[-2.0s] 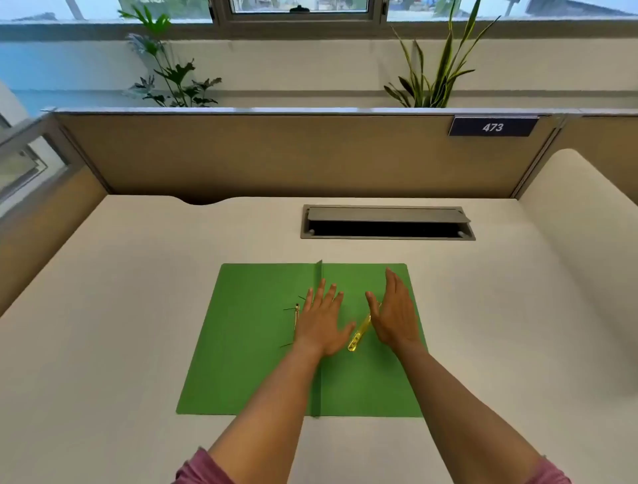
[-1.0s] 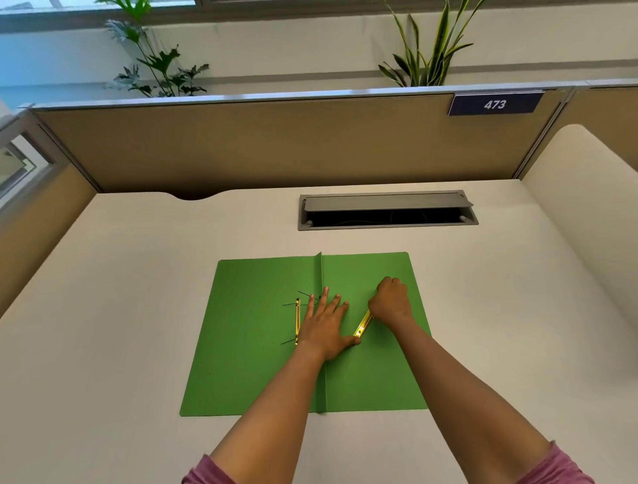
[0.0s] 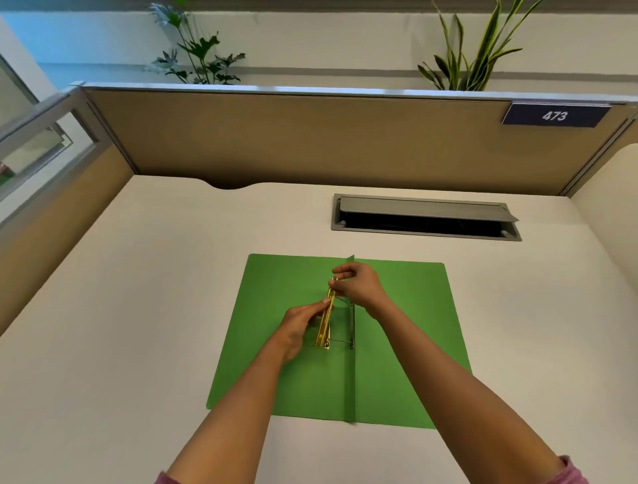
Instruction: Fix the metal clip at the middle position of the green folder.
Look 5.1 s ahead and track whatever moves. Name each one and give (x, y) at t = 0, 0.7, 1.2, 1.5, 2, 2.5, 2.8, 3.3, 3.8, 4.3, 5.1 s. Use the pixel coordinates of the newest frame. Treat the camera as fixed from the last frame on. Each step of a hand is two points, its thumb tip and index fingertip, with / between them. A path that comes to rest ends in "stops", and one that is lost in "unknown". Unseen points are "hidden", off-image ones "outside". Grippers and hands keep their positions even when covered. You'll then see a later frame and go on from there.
gold metal clip bar: (326, 313) (327, 313) (331, 317) (332, 316) (333, 315) (337, 315) (339, 314) (340, 322) (351, 327) stops
left hand: (329, 302)/(334, 311) (331, 307)/(334, 315) (337, 307)/(338, 315) (337, 308)/(338, 316) (337, 308)/(339, 315) (340, 307)/(341, 315) (341, 308)/(341, 315) (344, 314)/(339, 319) (346, 326)/(347, 308) (353, 330)/(357, 323) (355, 336)/(355, 322)
right hand: (331, 285)/(335, 275) (341, 303)/(338, 300) (342, 302)/(339, 301) (343, 303)/(344, 298) (334, 343)/(332, 339) (340, 337)/(337, 334) (341, 338)/(338, 335) (363, 334)/(360, 329) (367, 331)/(364, 330) (360, 329)/(362, 340) (364, 352)/(358, 357)

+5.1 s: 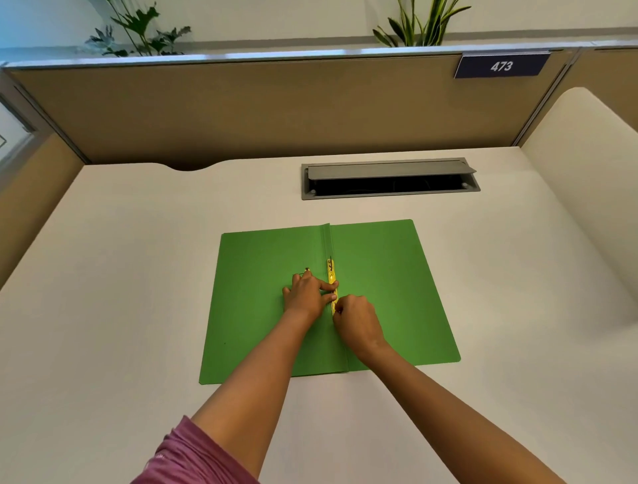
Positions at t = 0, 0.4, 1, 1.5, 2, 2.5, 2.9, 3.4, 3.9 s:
right hand: (345, 308)/(340, 314) (344, 307)/(336, 302) (348, 324)/(344, 329) (346, 305)/(344, 309) (334, 269)/(331, 265) (333, 267)/(330, 264) (332, 261)/(333, 260) (339, 252)/(332, 250) (371, 279)/(366, 267)

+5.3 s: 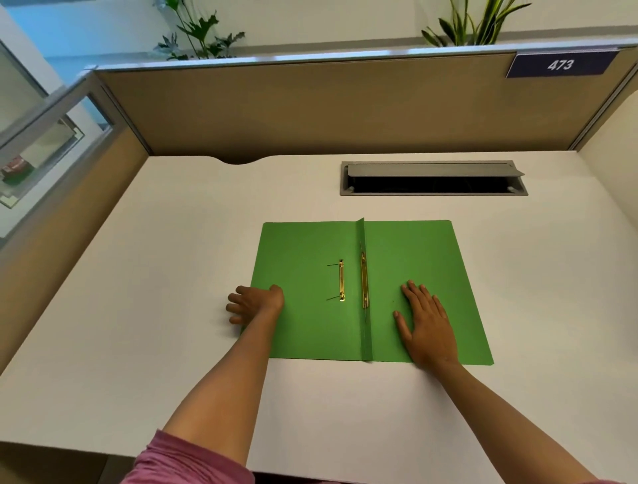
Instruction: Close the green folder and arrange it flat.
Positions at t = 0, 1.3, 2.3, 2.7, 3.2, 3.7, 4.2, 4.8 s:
green folder: (361, 290) (380, 280) (426, 280) (427, 286) (417, 291) (417, 291) (420, 289) (417, 283)
left hand: (274, 293)/(250, 296) (338, 201)/(329, 196) (418, 227)/(381, 233) (402, 309)/(376, 268) (396, 312)/(377, 271) (386, 293)/(355, 285) (381, 293)/(380, 290) (378, 301)/(380, 287)
right hand: (398, 313)/(406, 287) (399, 312)/(407, 287) (461, 214)/(454, 215) (466, 255)/(489, 247) (448, 304)/(465, 286) (451, 305)/(470, 285) (451, 306)/(473, 288) (448, 300)/(472, 284)

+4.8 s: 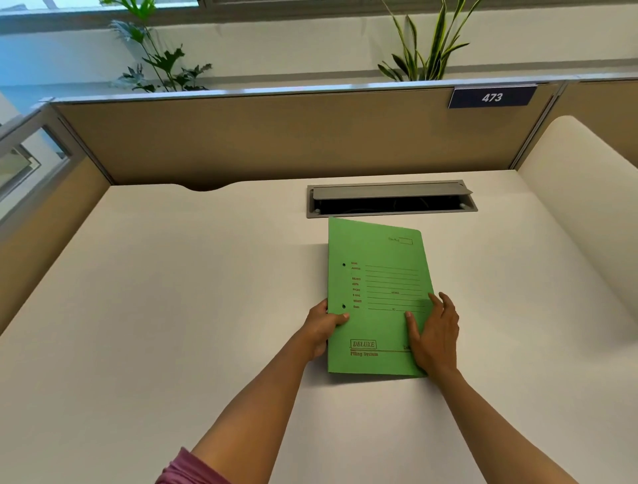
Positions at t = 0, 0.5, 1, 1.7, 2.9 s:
green folder: (382, 299) (334, 268) (280, 247) (261, 235) (263, 235)
left hand: (346, 320)/(347, 306) (295, 293)/(297, 279) (255, 266)/(250, 261) (241, 246)/(215, 237) (264, 265)/(236, 245)
right hand: (411, 314)/(432, 298) (374, 285)/(392, 272) (323, 266)/(331, 245) (297, 253)/(308, 234) (282, 261)/(298, 240)

